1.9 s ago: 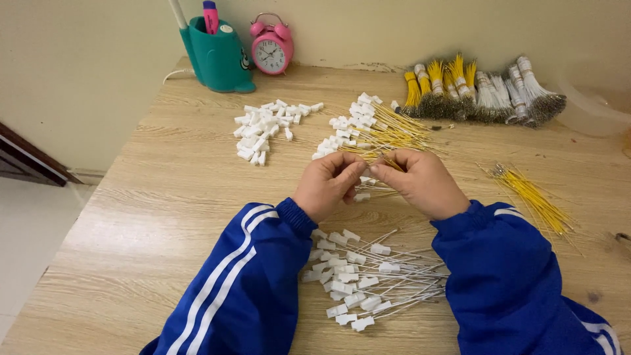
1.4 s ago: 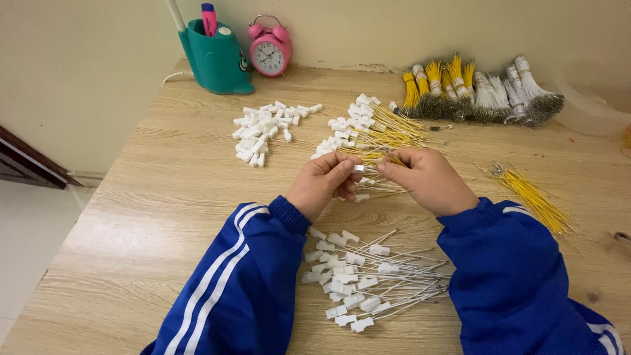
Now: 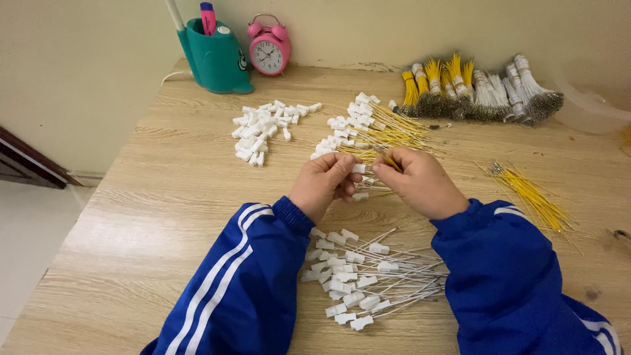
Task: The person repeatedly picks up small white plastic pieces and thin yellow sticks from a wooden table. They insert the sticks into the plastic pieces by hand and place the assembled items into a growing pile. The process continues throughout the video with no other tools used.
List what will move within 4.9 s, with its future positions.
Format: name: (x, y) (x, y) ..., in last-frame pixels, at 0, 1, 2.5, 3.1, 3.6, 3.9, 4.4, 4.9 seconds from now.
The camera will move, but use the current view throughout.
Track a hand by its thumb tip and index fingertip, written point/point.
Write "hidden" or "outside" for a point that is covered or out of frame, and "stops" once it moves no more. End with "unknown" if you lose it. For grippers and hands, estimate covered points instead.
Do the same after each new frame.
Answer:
bunch of thin yellow wires: (390, 162) (394, 148) (383, 158) (385, 162) (397, 149) (394, 153) (401, 149) (396, 162)
white plastic connector with wire: (359, 169) (350, 169) (360, 167) (362, 167) hidden hidden hidden (339, 204)
white plastic connector with wire: (380, 248) (380, 248) (380, 248) (380, 248) (380, 248) (383, 250) (379, 201) (356, 174)
left hand: (352, 155)/(357, 163) (346, 157)/(348, 165) (357, 162)/(358, 161) (362, 165)/(361, 163) (364, 235)/(365, 225) (382, 259)/(385, 245) (377, 201)/(382, 194) (352, 173)/(358, 165)
right hand: (376, 167)/(377, 172) (388, 151)/(387, 168) (367, 162)/(376, 179) (368, 164)/(374, 173) (384, 155)/(391, 169) (382, 157)/(387, 168) (383, 148)/(391, 165) (377, 170)/(381, 171)

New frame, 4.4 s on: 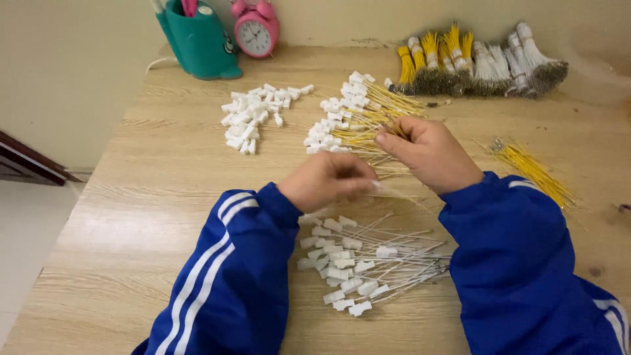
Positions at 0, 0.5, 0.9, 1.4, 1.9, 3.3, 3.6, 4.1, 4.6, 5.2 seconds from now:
bunch of thin yellow wires: (395, 129) (391, 143) (414, 121) (386, 144) (386, 145) (378, 150) (376, 148) hidden hidden hidden
white plastic connector with wire: (375, 185) (350, 158) (345, 154) (348, 155) (348, 154) (352, 156) (351, 157) (336, 144) (352, 154) (355, 153)
left hand: (373, 186)/(377, 178) (347, 157)/(353, 148) (339, 141)/(346, 149) (340, 137)/(349, 150) (339, 137)/(351, 150) (347, 139)/(353, 150) (348, 140)/(353, 151) (333, 133)/(332, 129) (350, 146)/(352, 142) (348, 144)/(351, 150)
right hand: (376, 130)/(385, 147) (371, 153)/(376, 153) (394, 123)/(397, 132) (373, 154)/(377, 151) (372, 152)/(375, 151) (368, 150)/(368, 157) (365, 150)/(368, 156) (425, 92)/(416, 100) (363, 153)/(366, 165) (362, 149)/(367, 162)

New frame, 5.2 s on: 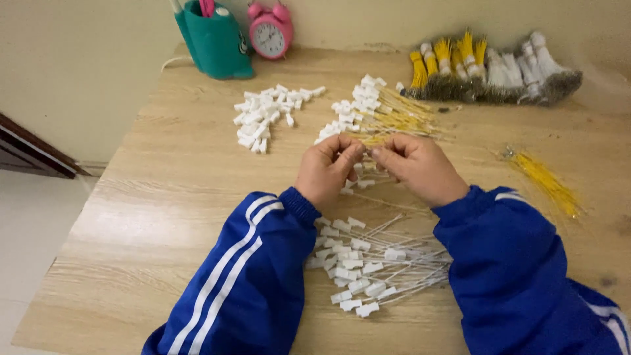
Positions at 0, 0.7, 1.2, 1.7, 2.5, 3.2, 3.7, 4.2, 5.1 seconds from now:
bunch of thin yellow wires: hidden (413, 141) (434, 122) (412, 131) (425, 115) (408, 133) (405, 137) stops
white plastic connector with wire: (367, 153) (353, 165) hidden hidden hidden hidden hidden hidden hidden
white plastic connector with wire: (356, 223) (356, 223) (356, 223) (356, 223) (360, 176) (364, 136) (364, 139) (366, 143) (366, 144)
left hand: (360, 144)/(363, 150) (358, 175)/(365, 157) (371, 158)/(367, 150) (368, 206)/(367, 192) (370, 182)/(371, 178) (359, 135)/(362, 129) (356, 133)/(362, 132) (357, 136)/(363, 134) (357, 138)/(363, 137)
right hand: (373, 149)/(378, 162) (392, 141)/(393, 141) (419, 130)/(419, 134) (401, 138)/(400, 140) (401, 122)/(399, 117) (390, 140)/(390, 136) (388, 146)/(386, 141) (387, 146)/(388, 146) (389, 145)/(387, 147)

